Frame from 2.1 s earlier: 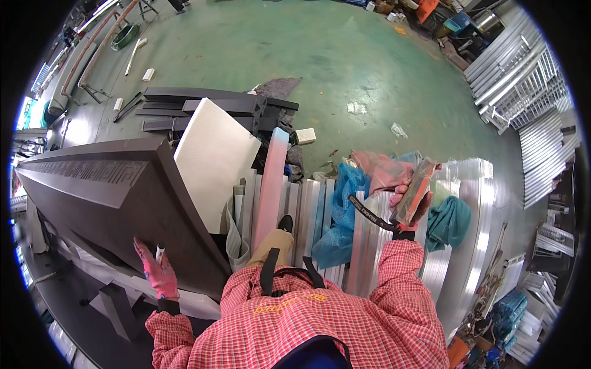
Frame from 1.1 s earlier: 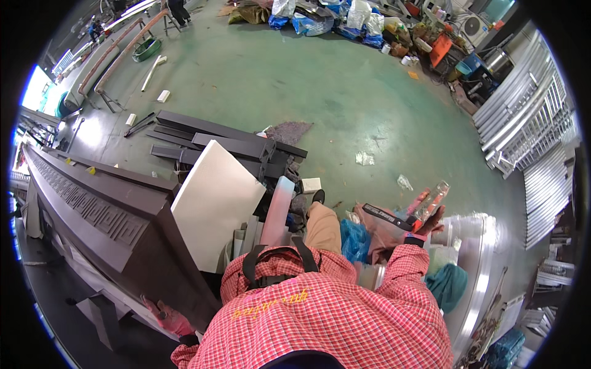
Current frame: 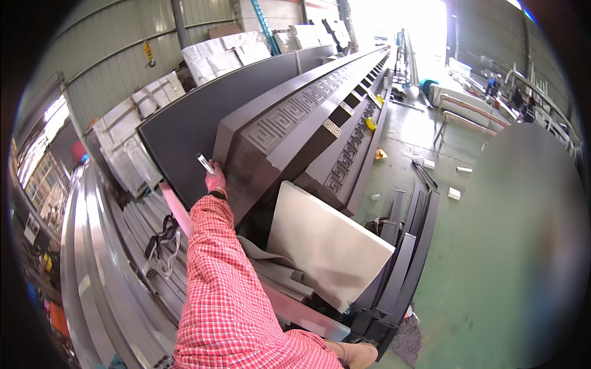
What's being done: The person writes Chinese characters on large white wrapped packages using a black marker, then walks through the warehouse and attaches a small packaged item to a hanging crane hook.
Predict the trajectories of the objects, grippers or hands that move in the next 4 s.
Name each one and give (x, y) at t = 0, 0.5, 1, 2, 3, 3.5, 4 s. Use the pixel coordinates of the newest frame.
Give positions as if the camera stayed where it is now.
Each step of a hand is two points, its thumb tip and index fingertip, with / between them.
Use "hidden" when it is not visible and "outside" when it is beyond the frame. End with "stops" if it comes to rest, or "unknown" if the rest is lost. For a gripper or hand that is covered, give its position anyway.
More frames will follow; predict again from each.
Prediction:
marker pen with white barrel: (206, 164) (270, 261) (368, 304) outside outside stops
left hand: (215, 162)/(211, 160) (285, 263)/(288, 270) (382, 305)/(384, 304) outside outside outside outside
right hand: outside outside outside/(489, 362) (457, 366)/(449, 363) outside/(448, 365) outside outside

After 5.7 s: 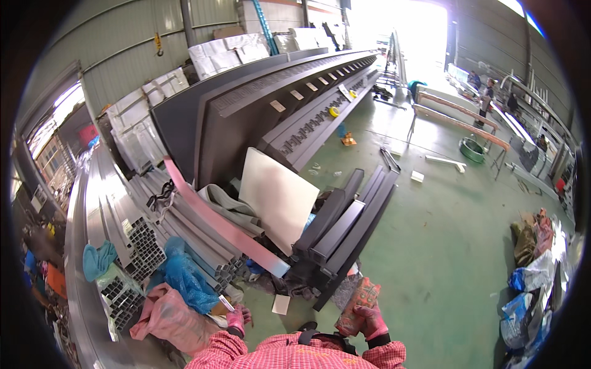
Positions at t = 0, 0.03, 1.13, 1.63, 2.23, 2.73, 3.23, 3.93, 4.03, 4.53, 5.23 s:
orange crane remote in plastic wrap with black strap: (358, 306) (358, 307) (405, 322) (438, 303) (452, 266) (464, 244) (463, 241) (462, 238) (463, 235) (460, 208) (443, 158)
marker pen with white barrel: (226, 304) (227, 303) (354, 340) hidden hidden hidden hidden hidden hidden hidden hidden
left hand: (238, 303)/(241, 308) (239, 303)/(242, 308) (345, 343)/(347, 343) (391, 326)/(389, 325) (413, 297)/(411, 297) (431, 289)/(429, 288) (432, 278)/(429, 278) (432, 277)/(431, 274) (431, 274)/(429, 272) (449, 212)/(445, 207) (442, 174)/(438, 172)
right hand: (356, 309)/(365, 292) (357, 310)/(366, 292) (405, 323)/(412, 310) (439, 302)/(444, 294) (453, 265)/(455, 258) (466, 242)/(463, 236) (466, 239)/(462, 233) (465, 236)/(462, 230) (465, 233)/(462, 227) (463, 205)/(459, 202) (445, 155)/(440, 154)

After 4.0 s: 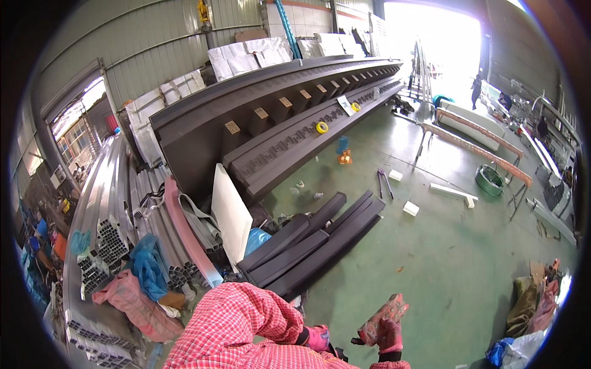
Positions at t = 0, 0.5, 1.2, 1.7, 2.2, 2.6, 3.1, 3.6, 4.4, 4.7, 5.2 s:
orange crane remote in plastic wrap with black strap: (383, 320) (396, 282) (400, 202) (399, 192) (384, 184) (382, 191) (360, 213) (368, 213) (387, 174) (387, 173) (374, 196)
left hand: (313, 350)/(316, 345) (356, 290)/(359, 280) (380, 230)/(380, 224) (365, 214)/(364, 206) (345, 192)/(343, 193) (359, 178)/(353, 179) (381, 163)/(372, 171) (385, 162)/(382, 167) (382, 192)/(361, 181) (395, 186)/(377, 178) (381, 183)/(373, 183)
right hand: (385, 320)/(391, 307) (399, 281)/(402, 271) (405, 199)/(399, 197) (400, 189)/(395, 188) (385, 182)/(381, 181) (383, 187)/(377, 188) (377, 181)/(367, 184) (378, 205)/(362, 210) (403, 170)/(389, 166) (396, 171)/(386, 166) (380, 188)/(373, 184)

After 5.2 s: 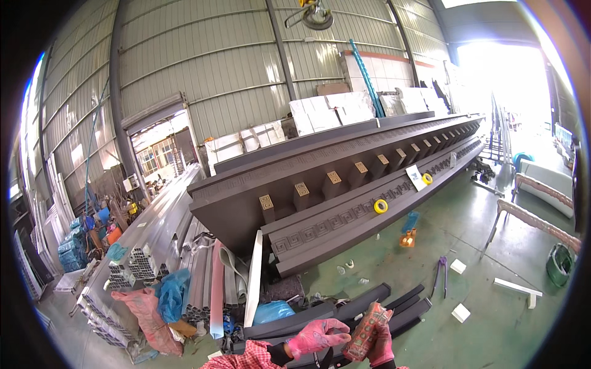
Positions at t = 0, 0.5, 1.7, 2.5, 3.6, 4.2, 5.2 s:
orange crane remote in plastic wrap with black strap: (367, 332) (373, 337) (352, 277) (383, 215) (381, 173) (408, 124) (404, 121)
metal crane hook with yellow block: (318, 18) (318, 18) (318, 18) (318, 18) (318, 18) (351, 15) (314, 28)
left hand: (348, 338)/(349, 329) (346, 344)/(358, 329) (348, 257)/(350, 250) (278, 172)/(274, 171) (253, 48)/(230, 41) outside outside/(296, 2)
right hand: (378, 325)/(375, 316) (383, 329)/(374, 323) (373, 253)/(369, 257) (403, 187)/(400, 184) (391, 118)/(387, 115) (390, 34)/(382, 34) (365, 25)/(365, 26)

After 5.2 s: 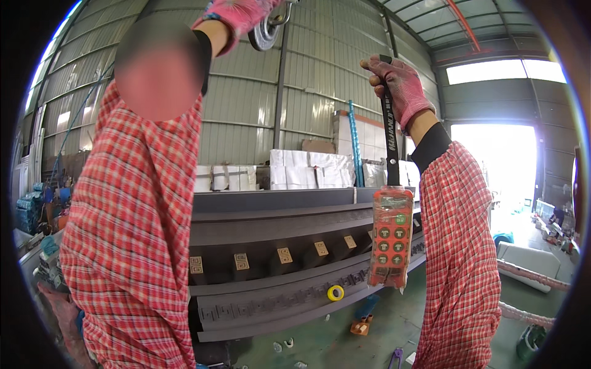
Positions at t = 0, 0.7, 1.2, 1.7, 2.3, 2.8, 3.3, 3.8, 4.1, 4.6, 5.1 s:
orange crane remote in plastic wrap with black strap: (391, 237) (295, 232) (256, 207) (261, 196) (246, 191) (247, 189) (256, 191) (240, 219) (241, 238) (241, 258) (236, 255)
metal crane hook with yellow block: (265, 31) hidden hidden hidden hidden hidden hidden hidden (258, 79) (242, 106) (237, 97)
left hand: outside/(269, 2) (254, 40)/(239, 18) (263, 78)/(246, 64) (260, 54)/(248, 49) (264, 52)/(253, 46) (267, 55)/(254, 48) (268, 57)/(255, 49) (257, 89)/(254, 91) (258, 114)/(256, 104) (256, 148)/(256, 141) (237, 137)/(230, 136)
right hand: (371, 62)/(370, 66) (300, 80)/(292, 87) (249, 33)/(236, 41) (282, 94)/(289, 83) (242, 225)/(250, 192) (232, 223)/(245, 192) (243, 212)/(257, 193) (228, 241)/(242, 217) (231, 258)/(243, 236) (249, 262)/(263, 235) (254, 133)/(247, 140)

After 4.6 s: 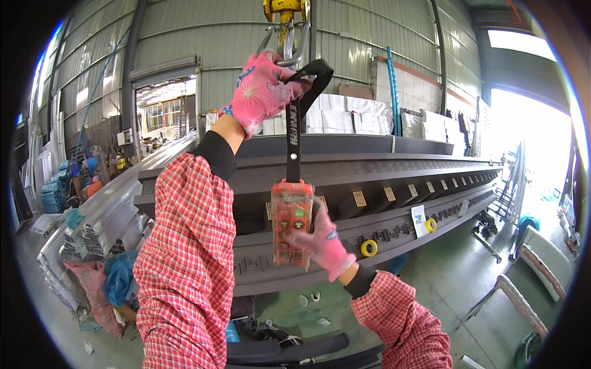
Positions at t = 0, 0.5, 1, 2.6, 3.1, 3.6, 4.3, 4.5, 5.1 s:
orange crane remote in plastic wrap with black strap: (293, 224) (290, 224) (352, 186) (259, 185) (269, 168) (274, 167) (287, 174) (279, 177) (288, 195)
metal crane hook with yellow block: (288, 44) (284, 34) (275, 44) (261, 69) (260, 76) (278, 79) (292, 75) (286, 77) (286, 82)
left hand: (311, 93)/(311, 84) (288, 79)/(279, 77) outside/(224, 13) (198, 107)/(200, 98) (183, 173)/(186, 169) (170, 211)/(175, 208) (172, 223)/(177, 221) (213, 203)/(209, 188) (263, 198)/(290, 202)
right hand: (301, 228)/(317, 195) (313, 73)/(303, 82) (337, 67)/(340, 69) (257, 125)/(259, 120) (263, 121)/(277, 115) (275, 121)/(286, 114) (285, 121)/(292, 120) (280, 119)/(283, 120) (296, 108)/(289, 120)

